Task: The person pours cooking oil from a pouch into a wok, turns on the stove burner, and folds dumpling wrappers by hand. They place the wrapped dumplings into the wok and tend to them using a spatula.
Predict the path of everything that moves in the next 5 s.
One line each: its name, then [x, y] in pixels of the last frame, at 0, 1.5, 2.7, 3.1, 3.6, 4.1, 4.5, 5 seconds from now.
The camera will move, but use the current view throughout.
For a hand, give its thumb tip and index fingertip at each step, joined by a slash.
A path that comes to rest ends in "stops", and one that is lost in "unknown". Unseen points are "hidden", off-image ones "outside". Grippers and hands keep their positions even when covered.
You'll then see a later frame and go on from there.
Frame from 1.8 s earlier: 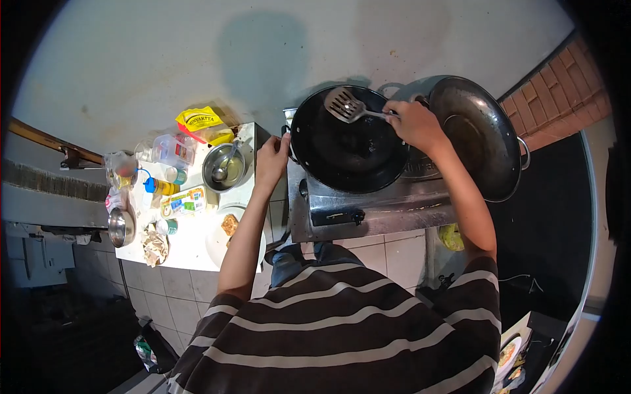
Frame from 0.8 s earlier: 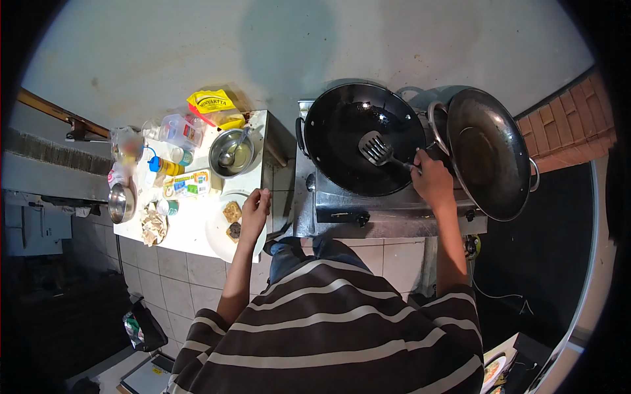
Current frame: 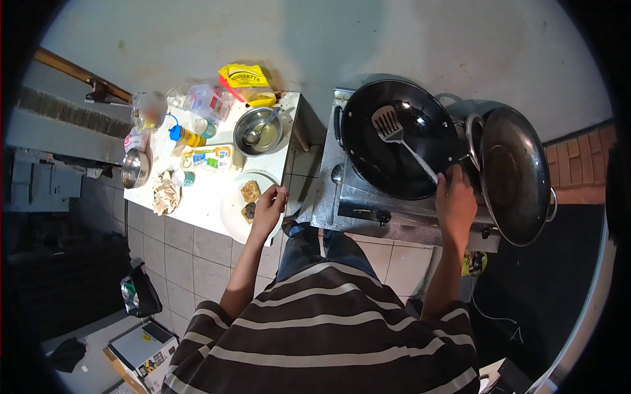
yellow cooking oil pouch: [247, 86] [191, 63] [457, 187] [451, 182] [453, 181] [456, 170] [455, 162] [458, 145]
left hand: [285, 185]/[288, 194] [224, 184]/[220, 175] [443, 232]/[450, 229] [444, 228]/[458, 229] [453, 224]/[465, 229] [457, 216]/[468, 218] [466, 211]/[476, 212] [473, 192]/[487, 192]
right hand: [443, 173]/[451, 170] [213, 28]/[217, 27] [446, 105]/[446, 117] [417, 105]/[424, 114] [407, 108]/[411, 112] [411, 98]/[414, 99] [400, 89]/[405, 92] [399, 82]/[404, 85]

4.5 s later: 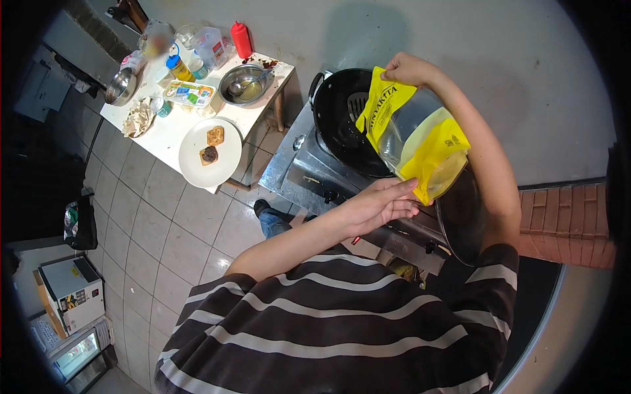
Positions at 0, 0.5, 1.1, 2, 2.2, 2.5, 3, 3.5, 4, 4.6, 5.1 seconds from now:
yellow cooking oil pouch: [412, 136] [418, 120] [403, 95] [406, 116] [405, 113] [406, 108] [405, 110] [385, 101] [387, 94] [420, 94] [443, 82]
left hand: [413, 176]/[423, 187] [422, 156]/[438, 168] [408, 130]/[428, 144] [394, 138]/[422, 153] [398, 138]/[426, 153] [409, 138]/[428, 152] [418, 143]/[428, 153] [403, 134]/[415, 144] [401, 133]/[415, 137] [388, 155]/[392, 156] [318, 98]/[322, 94]
right hand: [381, 72]/[385, 79] [383, 66]/[387, 72] [361, 45]/[366, 52] [365, 68]/[374, 74] [361, 70]/[370, 77] [371, 73]/[377, 78] [378, 84]/[376, 84] [393, 83]/[391, 75] [415, 128]/[444, 61] [447, 114]/[464, 52] [481, 99]/[486, 39]

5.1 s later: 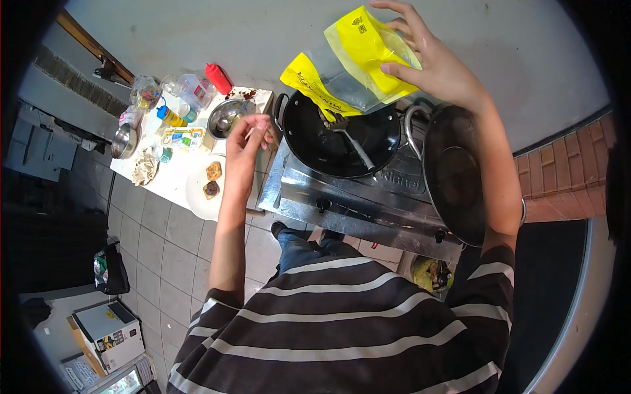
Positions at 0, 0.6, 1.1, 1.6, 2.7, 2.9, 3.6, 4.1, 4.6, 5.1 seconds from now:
yellow cooking oil pouch: [347, 67] [354, 74] [357, 77] [361, 83] [357, 88] [356, 105] [357, 122] [336, 105] [262, 48] [208, 68]
left hand: [262, 121]/[268, 116] [247, 171]/[255, 168] [254, 169]/[261, 167] [250, 168]/[257, 166] [235, 100]/[243, 100] [257, 78]/[262, 75] [308, 77]/[311, 76] [313, 46]/[312, 43] [235, 6]/[236, 1] [189, 46]/[191, 45]
right hand: [390, 66]/[381, 2] [393, 79]/[396, 27] [397, 83]/[403, 35] [400, 86]/[405, 38] [379, 89]/[403, 48] [376, 111]/[409, 70] [382, 142]/[430, 121] [380, 154]/[422, 126] [371, 149]/[413, 121] [283, 121]/[318, 88]

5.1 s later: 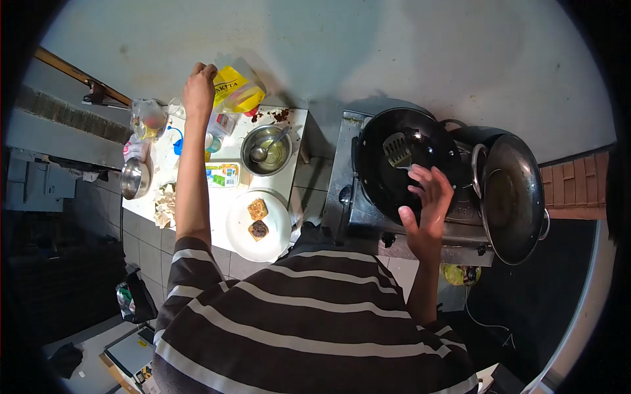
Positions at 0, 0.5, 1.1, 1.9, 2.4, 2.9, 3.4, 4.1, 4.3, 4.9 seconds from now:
slotted metal spatula: [407, 166] [407, 166] [407, 166] [407, 166] [407, 166] [409, 168] [405, 164] [436, 170] [440, 181] [442, 207]
yellow cooking oil pouch: [235, 92] [234, 109] [239, 111] [239, 105] stops
left hand: [213, 70]/[214, 69] [215, 92]/[218, 87] [214, 97]/[215, 93] [228, 110]/[223, 96] [291, 194]/[325, 204] [275, 197]/[287, 200] [325, 251]/[333, 251] [332, 213]/[336, 213] [343, 174]/[345, 173] [349, 144]/[341, 146]

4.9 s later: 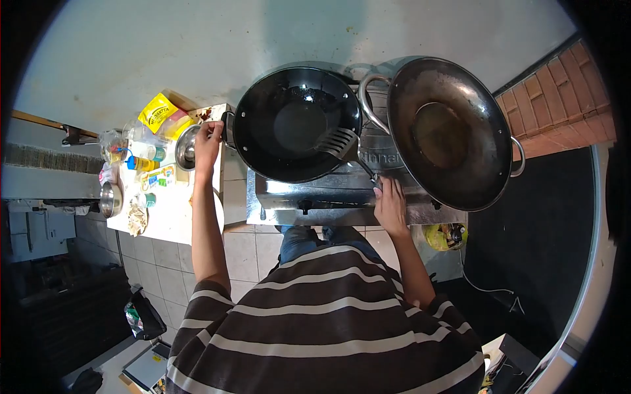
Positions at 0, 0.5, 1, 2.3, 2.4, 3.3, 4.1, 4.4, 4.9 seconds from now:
slotted metal spatula: [356, 159] [364, 154] [368, 148] stops
black stove knob: [306, 205] [306, 205] [306, 205] hidden hidden [304, 206] [286, 195] [288, 196] [297, 200]
left hand: [221, 120]/[221, 124] [221, 123]/[217, 126] [221, 126]/[218, 129] [211, 219]/[216, 215] [217, 218]/[219, 215] [310, 212]/[301, 210] [284, 193]/[286, 195] [284, 193]/[289, 196] [293, 198]/[294, 204]
right hand: [377, 187]/[381, 176] [384, 182]/[386, 171] [389, 168]/[392, 156] [247, 222]/[242, 212] [263, 221]/[264, 217] [380, 254]/[384, 257] [403, 279]/[401, 283] [400, 279]/[399, 281] [401, 285]/[399, 289]

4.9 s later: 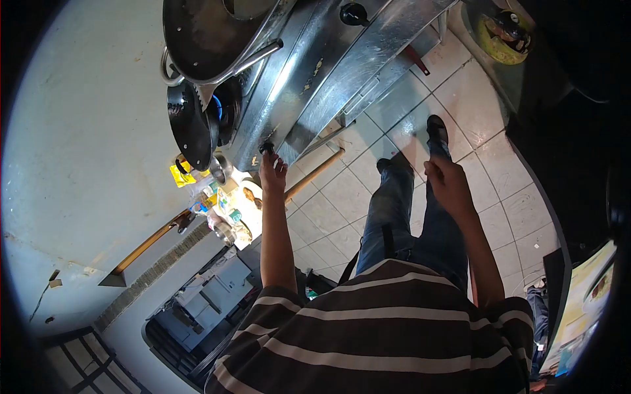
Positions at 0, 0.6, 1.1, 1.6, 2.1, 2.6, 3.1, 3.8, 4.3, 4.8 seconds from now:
black stove knob: [266, 148] [267, 149] [266, 148] [266, 149] [266, 148] [266, 148] [266, 148] [264, 147] [279, 134] [279, 134]
left hand: [262, 149]/[271, 151] [266, 147]/[272, 151] [266, 148]/[273, 153] [266, 148]/[273, 153] [314, 173]/[337, 167] [258, 230]/[275, 215] [258, 164]/[271, 161] [262, 152]/[272, 150] [331, 218]/[356, 201] [253, 264]/[264, 248]
right hand: [427, 162]/[432, 168] [427, 167]/[432, 172] [433, 168]/[438, 172] [430, 165]/[432, 166] [395, 178]/[400, 176] [290, 217]/[274, 203] [317, 216]/[315, 209] [418, 198]/[415, 194] [332, 240]/[316, 216] [269, 275]/[251, 266]

